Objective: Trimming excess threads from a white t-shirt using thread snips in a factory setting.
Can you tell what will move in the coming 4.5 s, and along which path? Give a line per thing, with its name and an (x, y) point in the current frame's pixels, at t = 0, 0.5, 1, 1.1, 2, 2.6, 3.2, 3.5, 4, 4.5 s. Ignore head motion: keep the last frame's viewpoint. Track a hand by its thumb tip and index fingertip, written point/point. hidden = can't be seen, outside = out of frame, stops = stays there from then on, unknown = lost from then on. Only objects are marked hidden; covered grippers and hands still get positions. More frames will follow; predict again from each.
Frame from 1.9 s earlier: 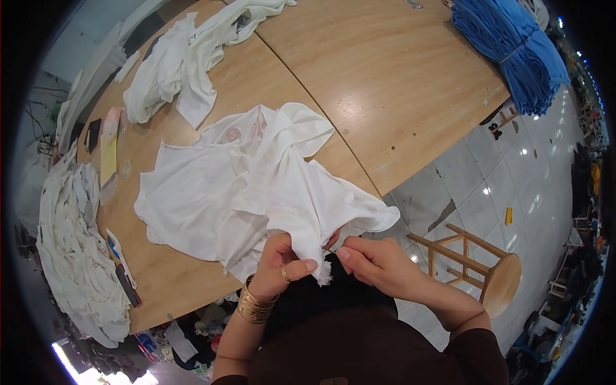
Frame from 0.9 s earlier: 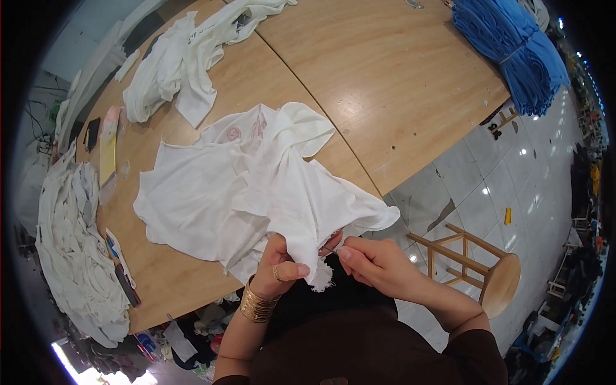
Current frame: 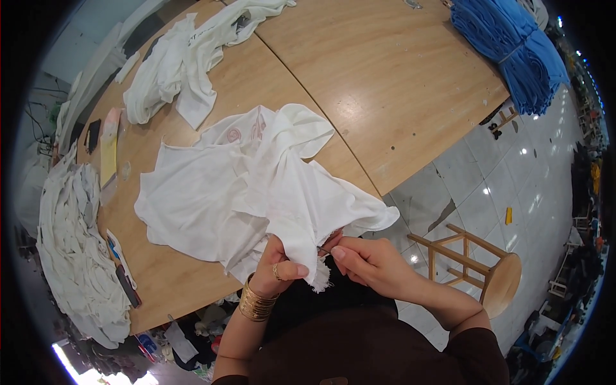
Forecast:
blue-handled thread snips: (331, 251) (345, 236) (360, 222) (358, 219) (338, 247) (333, 248) (333, 252) stops
left hand: (301, 272)/(309, 214) (316, 224)/(323, 218) (312, 223)/(319, 217) (310, 222)/(317, 215) (313, 243)/(315, 220) (314, 251)/(317, 228) (310, 255)/(319, 229) stops
right hand: (335, 251)/(332, 261) (350, 237)/(358, 248) (340, 235)/(348, 217) (340, 228)/(345, 214) (345, 249)/(338, 259) (337, 250)/(339, 268) (339, 255)/(336, 267) (334, 253)/(333, 267) (336, 257)/(335, 270) (333, 255)/(337, 271)

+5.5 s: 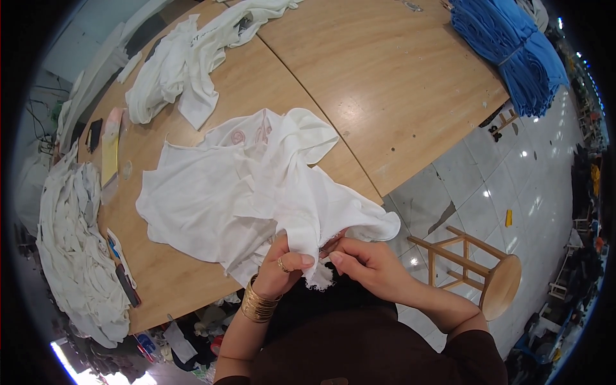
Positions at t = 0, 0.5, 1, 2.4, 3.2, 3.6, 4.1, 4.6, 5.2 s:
blue-handled thread snips: (329, 255) (339, 244) (372, 238) (339, 251) (337, 247) (340, 253) (338, 252) stops
left hand: (308, 258)/(320, 229) (310, 257)/(322, 228) (320, 251)/(333, 233) (312, 248)/(316, 235) (315, 250)/(318, 241) (314, 250)/(317, 242) (311, 253)/(317, 244) stops
right hand: (333, 257)/(336, 266) (338, 252)/(343, 253) (368, 233)/(359, 220) (347, 250)/(343, 261) (345, 247)/(348, 263) (347, 251)/(351, 267) (344, 252)/(348, 264) (341, 255)/(345, 264) (341, 258)/(347, 266)

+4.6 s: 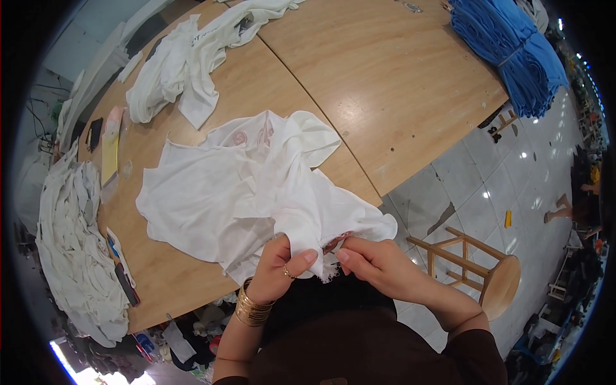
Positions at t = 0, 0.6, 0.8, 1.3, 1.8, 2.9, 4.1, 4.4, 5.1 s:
blue-handled thread snips: (335, 252) (336, 254) (335, 254) (333, 253) (335, 256) (338, 252) (365, 248) (381, 225) (339, 253)
left hand: (310, 254)/(317, 239) (311, 253)/(319, 242) (310, 252)/(319, 243) (312, 254)/(320, 244) (308, 256)/(320, 237) (304, 258)/(319, 232) (322, 242)/(332, 231) (320, 247)/(326, 243) (307, 250)/(318, 225)
right hand: (341, 254)/(345, 263) (341, 256)/(347, 265) (341, 255)/(348, 264) (340, 255)/(341, 259) (340, 258)/(345, 266) (343, 253)/(341, 261) (361, 243)/(351, 229) (366, 236)/(364, 218) (348, 257)/(341, 265)

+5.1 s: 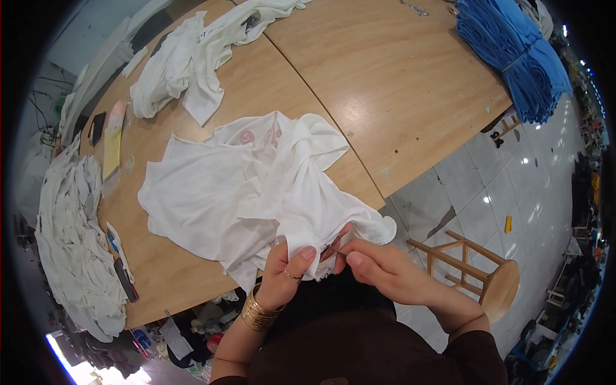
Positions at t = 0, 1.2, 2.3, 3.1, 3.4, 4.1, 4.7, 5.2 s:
blue-handled thread snips: (343, 253) (336, 255) (333, 255) (336, 257) (336, 257) (333, 256) (335, 260) (328, 256)
left hand: (311, 250)/(321, 224) (313, 253)/(324, 244) (311, 253)/(323, 247) (311, 253)/(324, 242) (311, 253)/(323, 249) (313, 257)/(325, 245) (307, 264)/(321, 224) (307, 264)/(317, 228)
right hand: (351, 257)/(343, 265) (342, 257)/(348, 279) (339, 257)/(347, 277) (343, 259)/(349, 279) (341, 260)/(347, 279) (337, 259)/(343, 278) (340, 261)/(346, 278) (332, 260)/(341, 277)

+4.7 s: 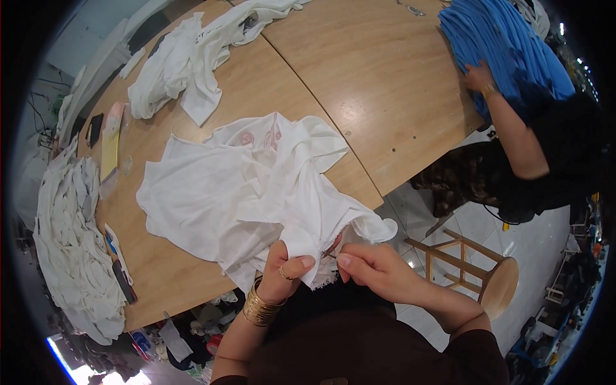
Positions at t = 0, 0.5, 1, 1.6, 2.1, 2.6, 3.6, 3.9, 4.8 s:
blue-handled thread snips: (336, 257) (329, 253) (370, 250) (373, 241) (370, 230) (337, 255) (331, 253) (333, 257) (333, 250)
left hand: (308, 262)/(320, 222) (308, 262)/(317, 226) (308, 260)/(321, 226) (320, 242)/(326, 235) (312, 242)/(322, 218) (312, 253)/(322, 223) (312, 261)/(319, 222) (311, 257)/(320, 239) (317, 263)/(327, 235)
right hand: (341, 258)/(347, 275) (333, 257)/(342, 275) (343, 248)/(346, 240) (362, 237)/(356, 227) (354, 231)/(360, 225) (347, 258)/(342, 273) (339, 256)/(343, 270) (340, 259)/(345, 273) (339, 255)/(344, 267)

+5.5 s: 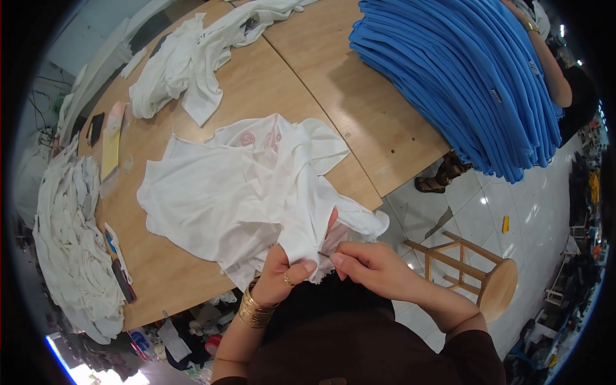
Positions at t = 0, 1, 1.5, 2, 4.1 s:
white t-shirt with pink print: (264, 197) (265, 197) (264, 198) (263, 198) (289, 185)
blue-handled thread snips: (329, 256) (326, 256) (359, 229) (361, 230) hidden
left hand: (311, 264)/(321, 231) (308, 264)/(319, 235) (316, 267)/(326, 242) (314, 248)/(319, 233) (280, 248)/(283, 222)
right hand: (336, 259)/(344, 273) (333, 259)/(340, 273) (332, 242)/(338, 242) (336, 239)/(341, 239) (316, 264)/(314, 256)

